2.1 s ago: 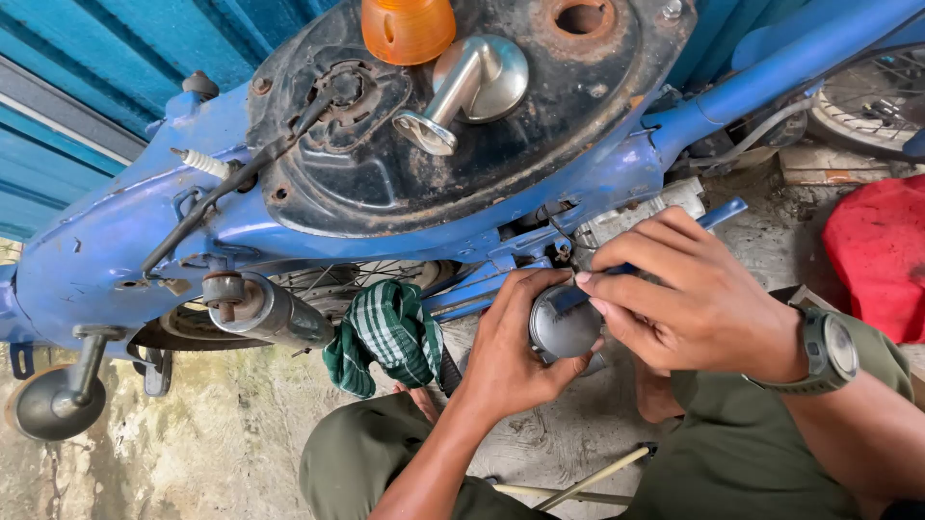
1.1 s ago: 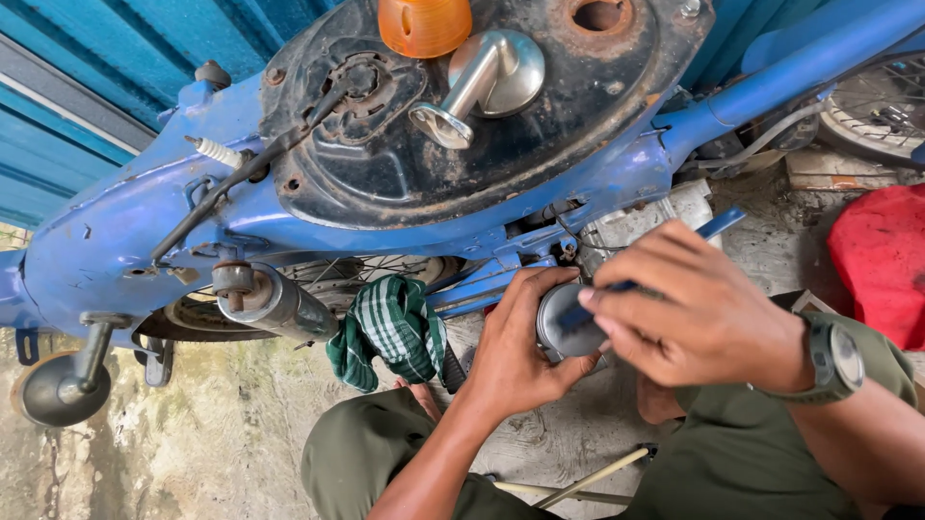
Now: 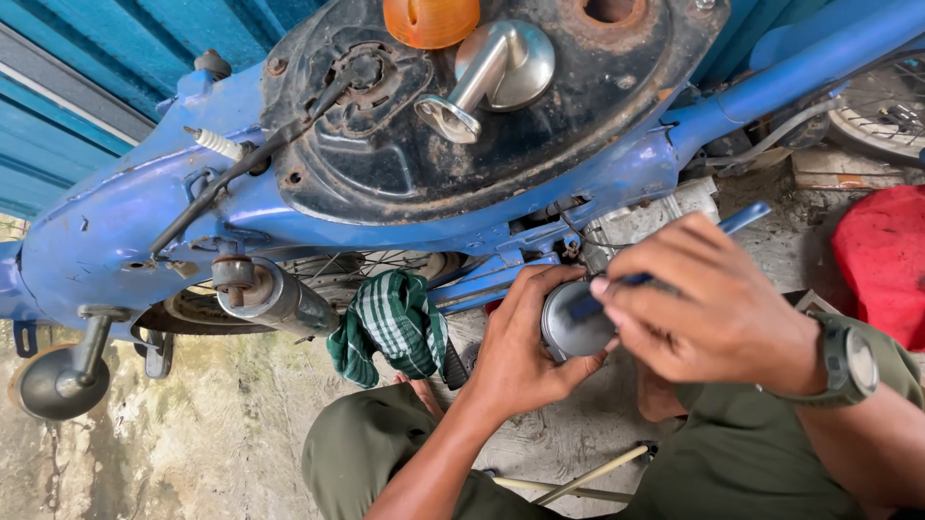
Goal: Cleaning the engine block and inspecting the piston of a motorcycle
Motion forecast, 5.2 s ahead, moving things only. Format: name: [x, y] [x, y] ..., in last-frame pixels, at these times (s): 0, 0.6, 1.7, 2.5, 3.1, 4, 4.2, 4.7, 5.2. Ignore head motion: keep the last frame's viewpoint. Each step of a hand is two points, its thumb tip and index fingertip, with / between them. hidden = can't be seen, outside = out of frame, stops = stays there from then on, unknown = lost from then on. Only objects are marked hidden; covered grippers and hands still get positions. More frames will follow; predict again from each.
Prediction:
blue-handled wire brush: [653, 269] [643, 293] [635, 298] [644, 287] [643, 291] [654, 272] [631, 299] [644, 284] [641, 281]
left hand: [608, 347]/[579, 272] [604, 344]/[586, 270] [604, 347]/[584, 275] [595, 349]/[578, 273] [593, 348]/[578, 273] [597, 340]/[571, 271] stops
right hand: [605, 308]/[605, 297] [602, 339]/[594, 323] [595, 345]/[589, 329] [598, 333]/[589, 315] [591, 336]/[588, 319] [598, 310]/[599, 295] [586, 343]/[578, 324] [590, 322]/[586, 302] [591, 316]/[594, 304]

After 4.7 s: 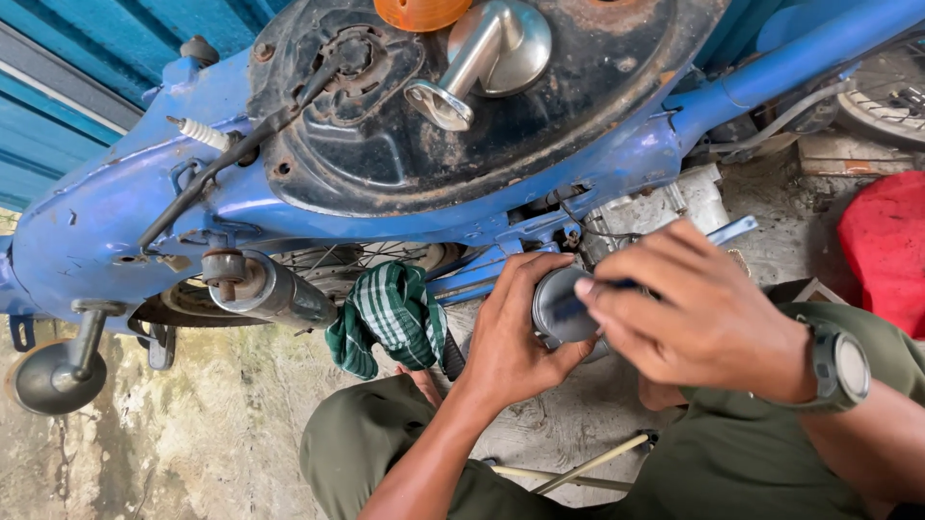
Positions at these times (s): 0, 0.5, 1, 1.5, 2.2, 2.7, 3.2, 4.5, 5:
silver metal piston: [564, 305] [564, 304] [565, 304] [559, 299] [555, 295] [552, 289] [545, 284] [527, 279] [526, 279]
blue-handled wire brush: [645, 274] [642, 272] [645, 260] [640, 258] [636, 250] [642, 247] [648, 239] [635, 249] [632, 244]
left hand: [587, 329]/[567, 261] [592, 329]/[565, 261] [594, 327]/[564, 261] [592, 322]/[546, 255] [589, 320]/[550, 257] [589, 315]/[548, 247] [586, 312]/[540, 239] [540, 305]/[534, 246] [533, 300]/[533, 244]
right hand: [589, 313]/[585, 294] [590, 308]/[593, 296] [597, 292]/[602, 279] [610, 289]/[595, 280] [613, 285]/[597, 275] [612, 286]/[611, 280] [619, 270]/[615, 266] [603, 289]/[601, 281] [606, 278]/[598, 269]

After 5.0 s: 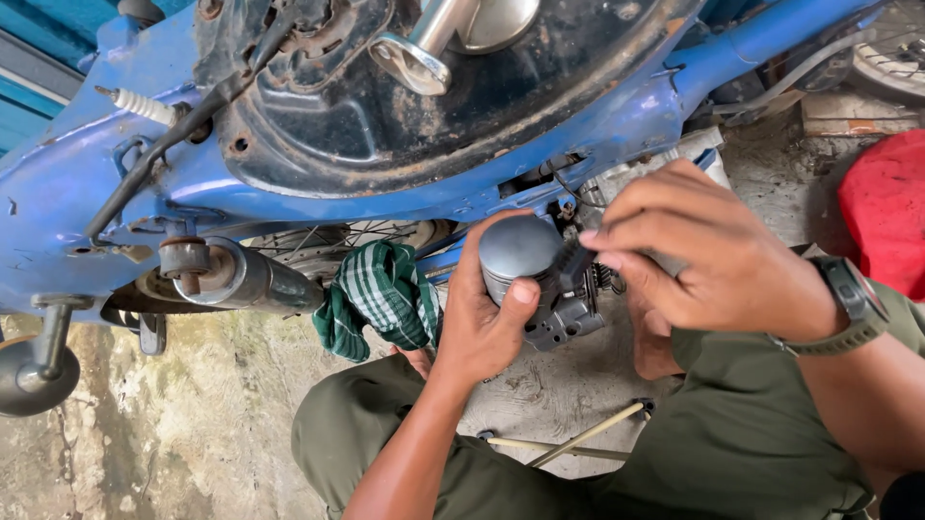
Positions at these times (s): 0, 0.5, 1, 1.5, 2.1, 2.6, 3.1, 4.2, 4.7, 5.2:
blue-handled wire brush: [633, 220] [626, 222] [625, 217] [623, 227] [620, 204] [615, 197] [614, 219] [617, 214] [614, 207] [621, 229]
left hand: [526, 284]/[526, 220] [524, 280]/[529, 222] [529, 281]/[530, 224] [527, 281]/[532, 226] [523, 274]/[531, 222] [517, 267]/[527, 221] [517, 267]/[528, 221] [528, 255]/[536, 226] [519, 262]/[537, 232] [521, 265]/[538, 232]
right hand: [604, 257]/[596, 247] [597, 260]/[587, 244] [604, 249]/[593, 241] [605, 254]/[595, 249] [604, 237]/[592, 232] [603, 234]/[591, 226] [592, 266]/[579, 252] [598, 258]/[578, 247] [608, 241]/[589, 226] [598, 264]/[583, 251]

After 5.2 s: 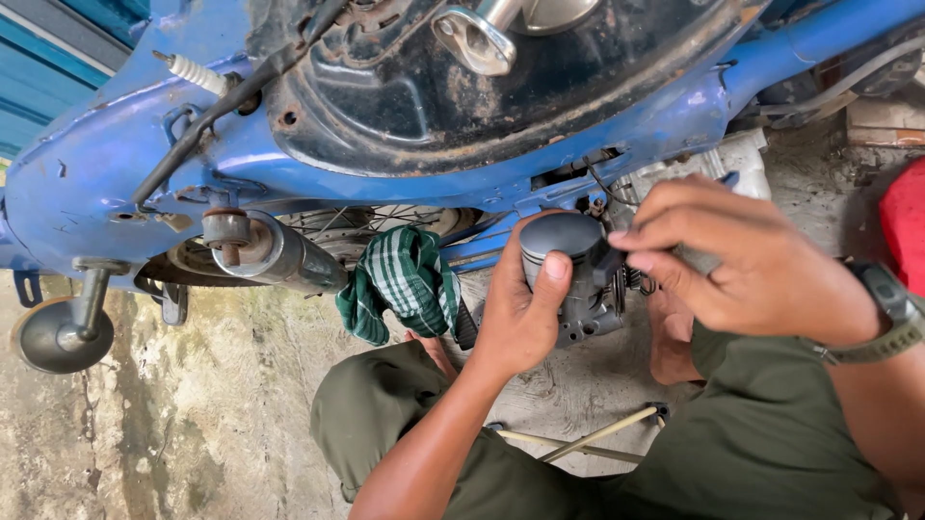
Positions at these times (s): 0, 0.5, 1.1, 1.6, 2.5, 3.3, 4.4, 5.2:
blue-handled wire brush: [662, 227] [652, 231] [663, 231] [673, 217] [662, 215] [659, 224] [674, 211] [667, 227]
left hand: [556, 258]/[571, 226] [550, 258]/[572, 224] [526, 249]/[573, 226] [521, 249]/[570, 217] [507, 240]/[565, 217] [514, 241]/[555, 256] [513, 239]/[580, 217] [522, 237]/[580, 231]

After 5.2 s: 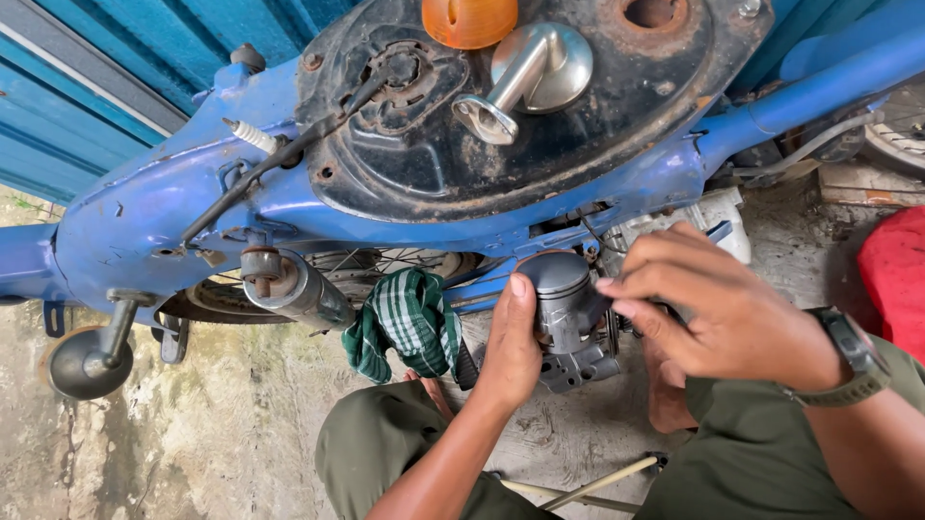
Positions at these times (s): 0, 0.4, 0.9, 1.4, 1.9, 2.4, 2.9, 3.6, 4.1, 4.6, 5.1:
silver metal piston: [558, 296] [571, 305] [570, 302] [559, 305] [495, 289] [484, 290] [478, 291] [465, 297] [466, 298] [445, 298] [462, 291]
blue-handled wire brush: [650, 270] [666, 256] [656, 273] [664, 257] [634, 221] [654, 209] [612, 228] [621, 207] [655, 192] [663, 217] [682, 240]
left hand: [521, 277]/[574, 273] [529, 278]/[587, 263] [530, 277]/[590, 268] [514, 277]/[574, 275] [439, 276]/[505, 250] [420, 279]/[498, 258] [413, 282]/[487, 261] [398, 292]/[475, 267] [401, 292]/[477, 254] [382, 296]/[460, 254] [401, 285]/[481, 243]
right hand: [620, 305]/[610, 297] [641, 285]/[628, 273] [633, 309]/[621, 295] [631, 282]/[625, 256] [584, 237]/[593, 233] [610, 210]/[619, 221] [555, 230]/[559, 243] [574, 219]/[580, 236] [616, 199]/[625, 223] [622, 234]/[647, 236] [665, 240]/[661, 231]

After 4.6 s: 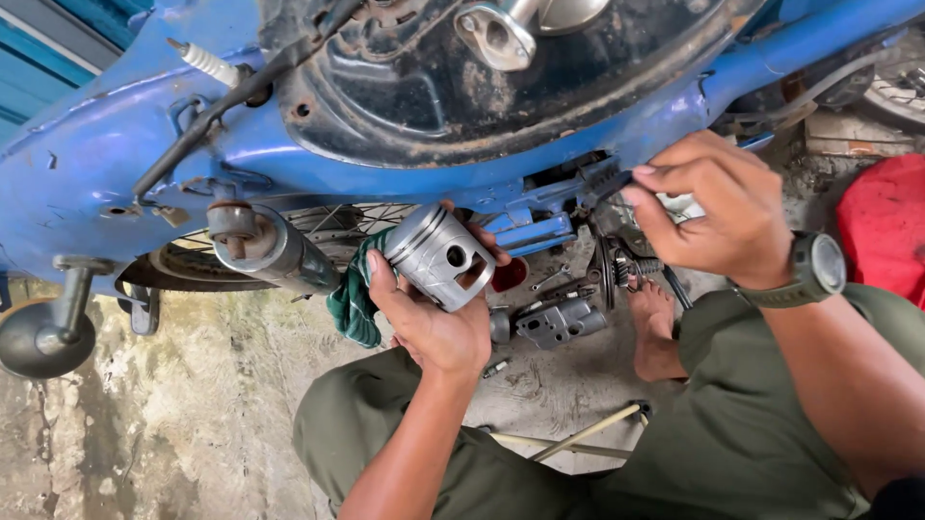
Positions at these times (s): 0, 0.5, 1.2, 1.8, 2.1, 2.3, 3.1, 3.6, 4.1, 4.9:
silver metal piston: [439, 257] [459, 249] [475, 249] [508, 247] [542, 239] [536, 236] [542, 240] [575, 228] [584, 205] [531, 204]
blue-handled wire brush: [672, 165] [689, 189] [639, 195] [650, 207] [652, 202] [645, 203] [644, 211] [798, 150] [912, 175] [770, 194]
left hand: [370, 257]/[453, 209] [392, 243]/[477, 196] [423, 239]/[489, 208] [472, 225]/[521, 220] [504, 220]/[506, 196] [498, 215]/[511, 194] [502, 218]/[546, 202] [553, 191]/[544, 193] [561, 171]/[590, 185] [506, 169]/[556, 189]
right hand: [627, 185]/[653, 186] [670, 191]/[668, 180] [647, 208]/[625, 186] [656, 221]/[643, 195] [660, 211]/[648, 193] [652, 220]/[646, 201] [638, 226]/[631, 214] [796, 162]/[801, 142] [920, 185]/outside [778, 204]/[770, 187]

